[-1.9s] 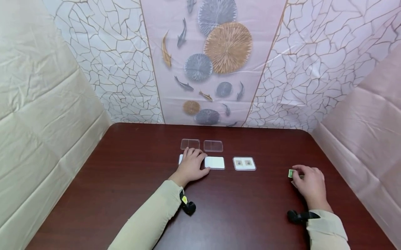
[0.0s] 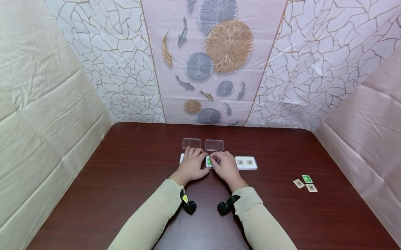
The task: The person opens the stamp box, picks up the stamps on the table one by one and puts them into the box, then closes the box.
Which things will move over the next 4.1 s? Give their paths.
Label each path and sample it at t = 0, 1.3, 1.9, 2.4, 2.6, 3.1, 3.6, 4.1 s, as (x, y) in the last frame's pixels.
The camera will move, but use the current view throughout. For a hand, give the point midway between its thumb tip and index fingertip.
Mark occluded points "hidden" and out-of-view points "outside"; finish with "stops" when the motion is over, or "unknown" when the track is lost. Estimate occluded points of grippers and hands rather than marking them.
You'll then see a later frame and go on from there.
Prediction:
right hand: (215, 157) (219, 152) (251, 157) (293, 166) (306, 171) (310, 176) (310, 176) (315, 172)

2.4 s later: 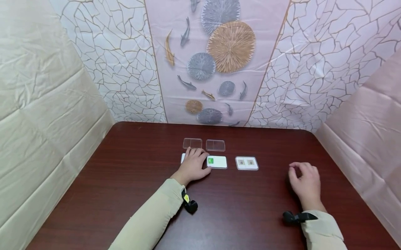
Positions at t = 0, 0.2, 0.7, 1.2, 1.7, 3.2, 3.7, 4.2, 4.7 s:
green stamp: (308, 179) (307, 178) (307, 178) (307, 177) (310, 177) (232, 158) (221, 160) stops
right hand: (294, 166) (307, 171) (311, 177) (311, 177) (316, 173) (238, 155) (226, 157) stops

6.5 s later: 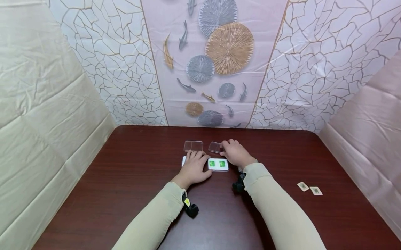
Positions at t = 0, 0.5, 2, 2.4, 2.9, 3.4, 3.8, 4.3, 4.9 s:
clear plastic box lid: (217, 148) (217, 154) (217, 164) stops
left hand: (215, 162) (214, 163) (215, 162) (215, 162) (216, 163) (216, 163) (215, 162) (215, 162) (205, 162)
right hand: (225, 151) (225, 157) (224, 166) (224, 166) (224, 167) (225, 167) (225, 166) (228, 162) (260, 161)

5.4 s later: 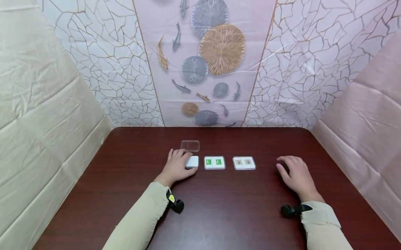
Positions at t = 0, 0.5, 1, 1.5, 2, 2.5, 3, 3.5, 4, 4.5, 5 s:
beige stamp with brown picture: (296, 181) (296, 181) (297, 181) (296, 179) (295, 175) (270, 169) (236, 168) (212, 167) (197, 165) (191, 161) (187, 159)
left hand: (199, 160) (189, 160) stops
right hand: (280, 162) (298, 172) (297, 179) (297, 179) (293, 174) (270, 168) (235, 168) (212, 167) (197, 165) (192, 160) (189, 158)

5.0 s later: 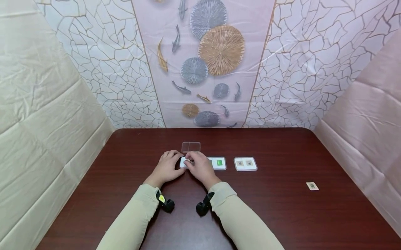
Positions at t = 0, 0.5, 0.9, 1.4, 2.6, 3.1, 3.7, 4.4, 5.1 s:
right hand: (189, 159) (190, 159) (191, 161) (191, 160) (189, 158) (189, 158) (190, 160) (190, 160) (210, 152)

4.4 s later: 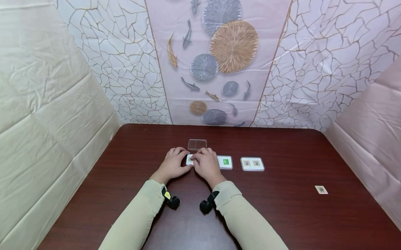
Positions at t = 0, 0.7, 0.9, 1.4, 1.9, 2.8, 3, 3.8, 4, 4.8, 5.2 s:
beige stamp with brown picture: (321, 190) (321, 190) (321, 190) (321, 190) (321, 189) (320, 188) (320, 187) (312, 185) (307, 180) (268, 170) (251, 166)
right hand: (197, 158) (217, 150) (235, 151) (288, 160) (317, 177) (320, 188) (321, 187) (316, 181) (311, 176) (273, 166) (254, 164)

